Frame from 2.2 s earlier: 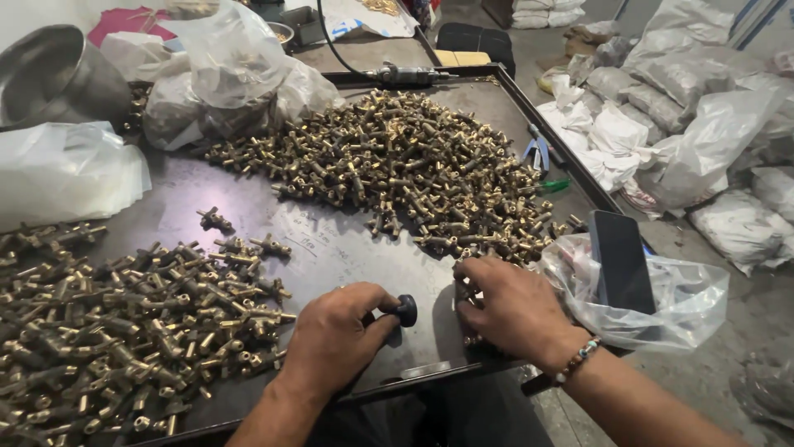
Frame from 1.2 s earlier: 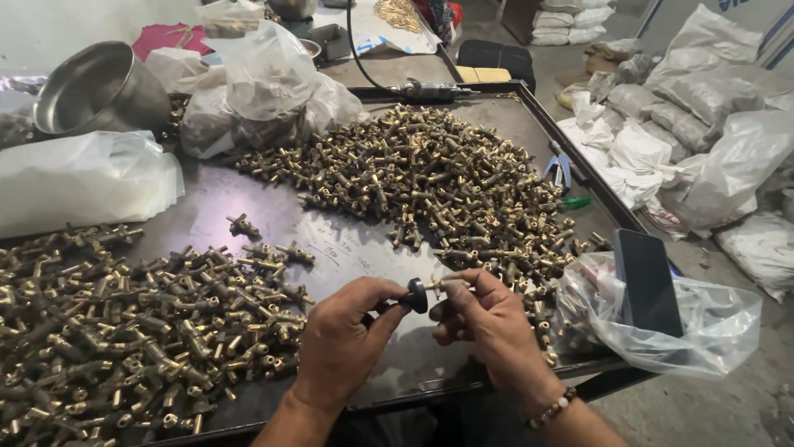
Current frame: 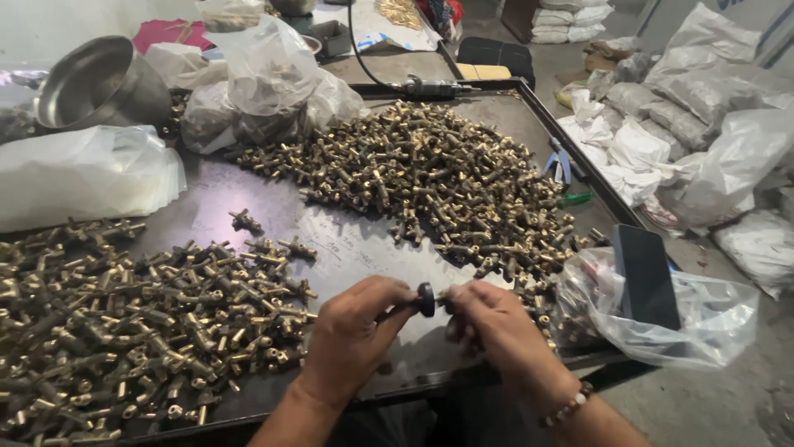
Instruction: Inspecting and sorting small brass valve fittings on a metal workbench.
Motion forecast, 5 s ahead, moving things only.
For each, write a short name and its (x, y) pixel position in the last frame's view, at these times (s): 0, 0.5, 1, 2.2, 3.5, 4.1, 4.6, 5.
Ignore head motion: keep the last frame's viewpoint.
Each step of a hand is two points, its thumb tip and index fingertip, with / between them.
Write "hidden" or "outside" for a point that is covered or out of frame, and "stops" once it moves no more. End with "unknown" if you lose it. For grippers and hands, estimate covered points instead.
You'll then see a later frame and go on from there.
black knob-shaped gauge tool: (424, 299) (410, 291) (420, 292) (432, 311) (425, 313) (424, 297) (428, 303) (420, 319)
small brass valve fitting: hidden (466, 249) (451, 274) (452, 317) hidden hidden hidden hidden
small brass valve fitting: hidden hidden hidden hidden (522, 315) (456, 287) (447, 305) (435, 317)
left hand: (409, 310)/(408, 295) (403, 301)/(393, 294) (411, 301)/(407, 291) (419, 320)/(416, 306) (415, 321)/(410, 305) (413, 307)/(408, 293) (416, 310)/(411, 297) (407, 315)/(414, 310)
right hand: (457, 291)/(448, 312) (458, 249)/(457, 220) (448, 286)/(458, 274) (455, 313)/(448, 316) (498, 321)/(490, 298) (474, 285)/(464, 274) (459, 304)/(454, 291) (449, 329)/(442, 315)

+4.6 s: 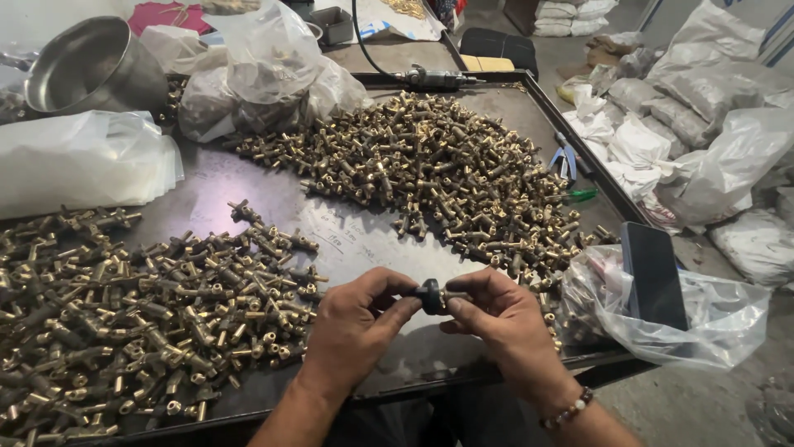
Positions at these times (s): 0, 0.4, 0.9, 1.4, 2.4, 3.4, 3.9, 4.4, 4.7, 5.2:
black knob-shaped gauge tool: (429, 297) (420, 313) (435, 305) (413, 292) (429, 324) (425, 308) (437, 305) (422, 305) (423, 304) (426, 296)
small brass valve fitting: (448, 299) (436, 312) (457, 308) hidden hidden hidden hidden hidden hidden hidden
small brass valve fitting: hidden hidden hidden hidden (477, 264) (440, 307) (455, 312) hidden hidden hidden
small brass valve fitting: hidden hidden hidden hidden hidden hidden hidden hidden (493, 255) (460, 272)
left hand: (417, 303)/(412, 291) (407, 309)/(413, 303) (420, 313)/(416, 298) (401, 301)/(397, 287) (424, 326)/(427, 315) (409, 305)/(415, 297) (421, 312)/(423, 300) (408, 313)/(405, 300) (414, 315)/(407, 303) (415, 307)/(409, 295)
right hand: (460, 298)/(454, 285) (450, 324)/(444, 309) (463, 302)/(458, 306) (449, 235)/(444, 179) (484, 277)/(481, 266) (450, 321)/(444, 302) (461, 302)/(449, 306) (423, 268)/(428, 206) (492, 257)/(495, 242) (459, 285)/(459, 266)

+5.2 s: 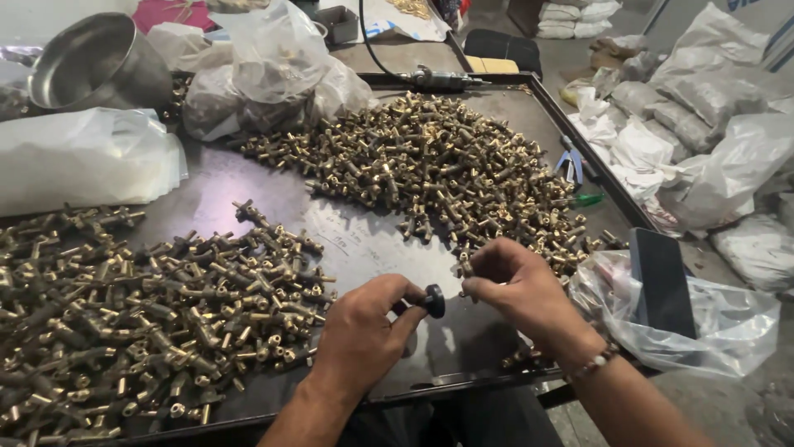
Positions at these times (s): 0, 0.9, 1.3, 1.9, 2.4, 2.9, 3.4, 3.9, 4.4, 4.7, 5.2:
black knob-shaped gauge tool: (434, 300) (440, 297) (424, 311) (447, 307) (425, 293) (419, 301) (423, 297) (423, 284) (431, 301) (430, 300) (421, 284)
small brass valve fitting: (466, 276) (459, 296) (443, 312) (466, 313) (454, 262) hidden hidden hidden hidden hidden hidden
small brass valve fitting: hidden hidden hidden hidden hidden (459, 262) (458, 264) (453, 291) (447, 302) (446, 302) (495, 268)
left hand: (422, 311)/(417, 299) (429, 308)/(423, 294) (407, 301)/(412, 286) (431, 319)/(430, 301) (417, 302)/(406, 291) (410, 310)/(401, 298) (415, 308)/(407, 295) (412, 292)/(406, 282) (414, 307)/(416, 290) (419, 310)/(418, 292) (411, 295)/(405, 289)
right hand: (466, 288)/(465, 269) (475, 288)/(471, 283) (456, 325)/(464, 313) (474, 303)/(471, 312) (474, 256)/(469, 241) (490, 265)/(492, 240) (461, 273)/(472, 264) (473, 287)/(457, 289) (460, 303)/(447, 295) (454, 302)/(443, 299) (499, 265)/(490, 286)

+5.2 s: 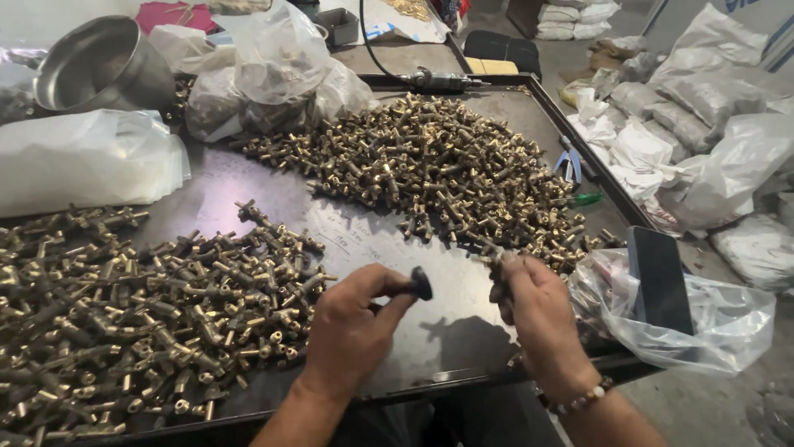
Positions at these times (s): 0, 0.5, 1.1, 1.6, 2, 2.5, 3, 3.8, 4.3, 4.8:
black knob-shaped gauge tool: (421, 283) (427, 306) (428, 298) (434, 296) (436, 312) (442, 310) (429, 308) (424, 303) (418, 295) (420, 297)
small brass valve fitting: hidden (480, 254) (475, 255) (454, 300) (452, 309) (463, 313) hidden hidden hidden hidden
small brass valve fitting: hidden hidden hidden hidden hidden hidden hidden (438, 262) (464, 297) (469, 292)
left hand: (411, 295)/(404, 289) (415, 320)/(412, 308) (418, 310)/(415, 298) (423, 306)/(422, 293) (420, 310)/(427, 299) (427, 319)/(429, 304) (417, 318)/(417, 305) (414, 314)/(407, 299) (408, 307)/(403, 296) (410, 308)/(402, 295)
right hand: (497, 264)/(489, 285) (479, 260)/(492, 250) (472, 268)/(483, 256) (466, 314)/(456, 298) (470, 320)/(459, 299) (469, 311)/(457, 316) (434, 249)/(426, 211) (425, 272)/(437, 263) (461, 298)/(444, 292) (467, 307)/(451, 272)

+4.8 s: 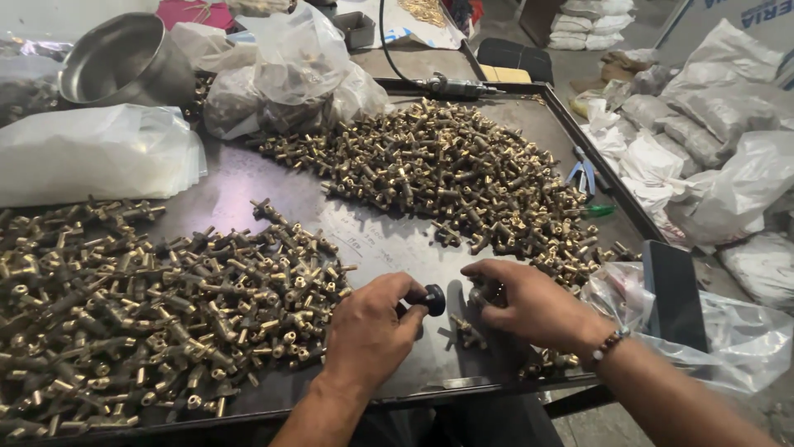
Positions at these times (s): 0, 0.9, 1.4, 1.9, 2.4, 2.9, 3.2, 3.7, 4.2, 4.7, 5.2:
black knob-shaped gauge tool: (434, 299) (451, 300) (438, 310) (456, 308) (436, 303) (448, 303) (457, 312) (454, 308) (446, 322) (455, 313) (446, 303)
small brass valve fitting: (481, 296) (469, 305) (456, 310) (475, 315) hidden hidden hidden hidden hidden hidden hidden
small brass valve fitting: (466, 333) (466, 333) (466, 333) (466, 333) (466, 333) (477, 313) (475, 321) (479, 313) (465, 323) (478, 322) hidden
left hand: (424, 310)/(416, 296) (438, 309)/(435, 296) (422, 306)/(427, 298) (440, 319)/(440, 303) (425, 313)/(420, 298) (437, 312)/(434, 297) (444, 318)/(444, 305) (442, 316)/(440, 299) (431, 312)/(434, 299) (441, 318)/(441, 301) (438, 309)/(437, 303)
right hand: (480, 311)/(464, 275) (486, 300)/(481, 294) (467, 323)/(465, 309) (486, 307)/(479, 309) (474, 294)/(476, 255) (484, 325)/(487, 321) (487, 322)/(478, 312) (494, 318)/(487, 311) (478, 339)/(475, 321) (483, 319)/(477, 315) (474, 253)/(469, 219)

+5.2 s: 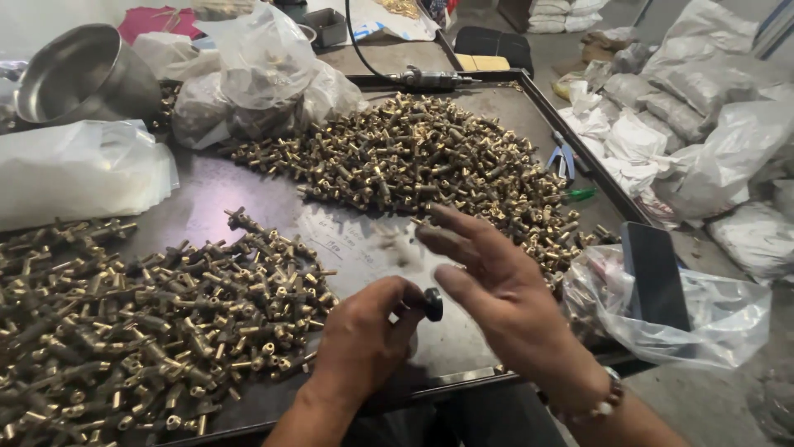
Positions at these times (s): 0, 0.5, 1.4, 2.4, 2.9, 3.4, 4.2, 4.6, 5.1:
black knob-shaped gauge tool: (432, 304) (431, 312) (430, 299) (415, 290) (425, 310) (414, 285) (430, 304) (422, 318) (451, 324)
small brass valve fitting: (473, 275) (473, 274) (453, 299) (489, 265) hidden hidden hidden hidden hidden
small brass valve fitting: (429, 233) (429, 233) (429, 233) (429, 233) (429, 233) (449, 270) (452, 307) (438, 319) (470, 327)
left hand: (423, 311)/(422, 305) (421, 320)/(413, 305) (418, 308)/(413, 293) (405, 301)/(398, 291) (414, 321)/(407, 305) (403, 296)/(396, 283) (419, 312)/(417, 300) (408, 309)/(412, 299) (436, 334)/(438, 318)
right hand: (452, 253)/(446, 219) (467, 283)/(477, 263) (465, 301)/(456, 293) (501, 271)/(489, 268) (429, 241)/(439, 232) (453, 279)/(451, 270) (461, 312)/(455, 303) (448, 332)/(446, 319) (477, 321)/(470, 324)

